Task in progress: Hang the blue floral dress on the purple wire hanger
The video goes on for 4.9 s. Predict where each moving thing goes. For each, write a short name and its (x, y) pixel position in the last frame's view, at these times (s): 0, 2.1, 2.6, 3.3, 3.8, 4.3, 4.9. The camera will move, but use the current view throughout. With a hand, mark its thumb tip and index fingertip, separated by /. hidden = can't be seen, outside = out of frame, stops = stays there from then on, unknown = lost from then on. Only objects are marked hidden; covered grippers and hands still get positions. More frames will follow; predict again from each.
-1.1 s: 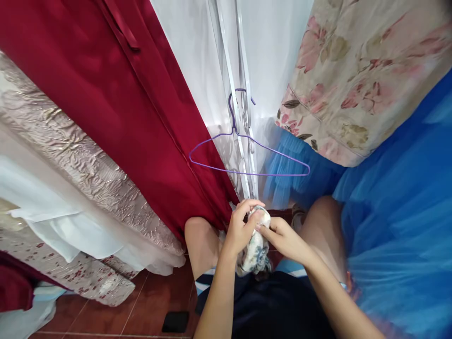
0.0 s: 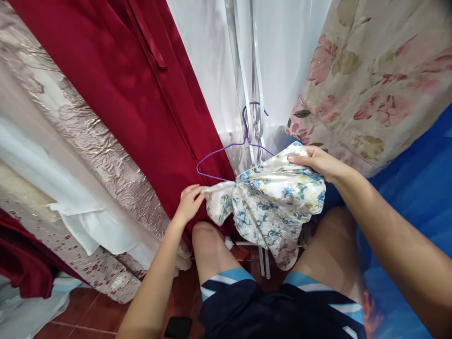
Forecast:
blue floral dress: (272, 202) hidden hidden (264, 204) (257, 212) (268, 202) (253, 198)
purple wire hanger: (246, 153) hidden hidden (262, 148) stops
right hand: (289, 159)/(287, 160) (287, 306)/(264, 286) (268, 291)/(253, 286) (263, 223)/(263, 226) (263, 235)/(269, 250) (265, 233)/(268, 240) (271, 157)/(268, 161)

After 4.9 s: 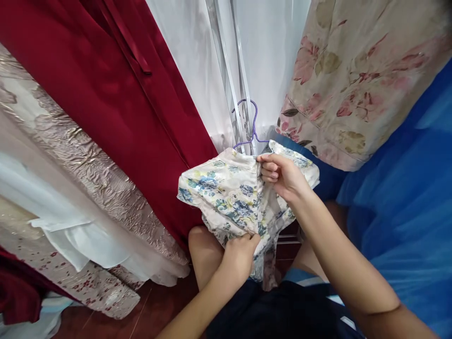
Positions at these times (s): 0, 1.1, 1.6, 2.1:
blue floral dress: (247, 200) (255, 186) (259, 204) (252, 186)
left hand: (244, 250)/(254, 246) (210, 141)/(214, 145) (245, 158)/(246, 162) unknown
right hand: (262, 158)/(259, 162) (264, 187)/(264, 192) (249, 166)/(253, 175) (269, 198)/(275, 205)

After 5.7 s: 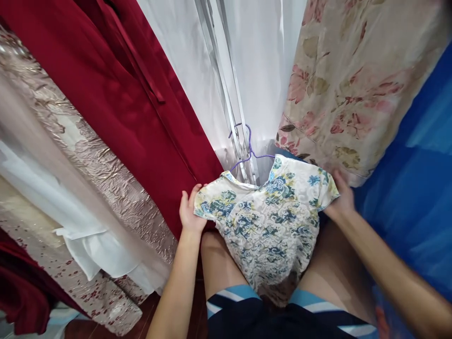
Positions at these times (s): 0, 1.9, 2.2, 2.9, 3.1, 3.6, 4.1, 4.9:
blue floral dress: (267, 221) hidden hidden (250, 225) (250, 224) (252, 218) (258, 215) (249, 212)
purple wire hanger: (251, 158) hidden hidden (233, 172) stops

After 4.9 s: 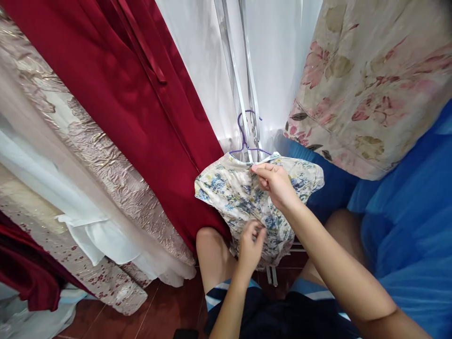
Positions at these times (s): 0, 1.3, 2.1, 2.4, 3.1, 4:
blue floral dress: (256, 202) (277, 227) (306, 267) (330, 249) (286, 218) (265, 207)
right hand: (252, 167)/(254, 173) (269, 220)/(276, 229) (302, 229)/(306, 238) unknown

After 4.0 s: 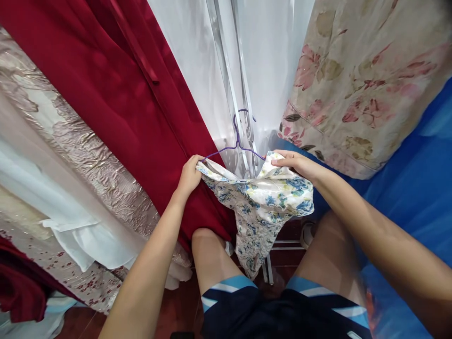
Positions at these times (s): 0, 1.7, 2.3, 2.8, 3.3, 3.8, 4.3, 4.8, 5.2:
blue floral dress: (260, 207) hidden hidden hidden (261, 211) (251, 211) (264, 203) (253, 208) (263, 200)
purple wire hanger: (239, 155) hidden hidden hidden (254, 151) stops

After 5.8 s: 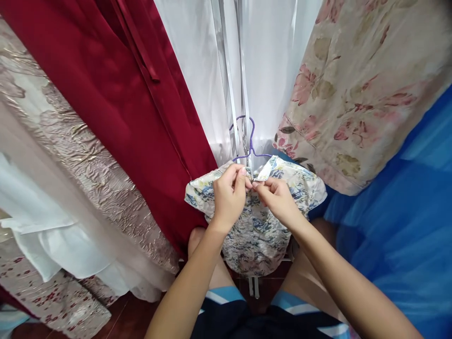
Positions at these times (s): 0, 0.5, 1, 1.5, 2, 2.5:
blue floral dress: (256, 215) (249, 205) (266, 219) (277, 240) (275, 283) (285, 261)
left hand: (247, 170)/(250, 174) (177, 169)/(180, 175) (210, 211)/(213, 209) (256, 225)/(263, 228) (264, 268)/(269, 253) (220, 258)/(218, 258)
right hand: (253, 182)/(260, 193) (258, 214)/(269, 223) (271, 222)/(278, 230) (273, 243)/(268, 230) (269, 267)/(268, 266) (305, 225)/(310, 224)

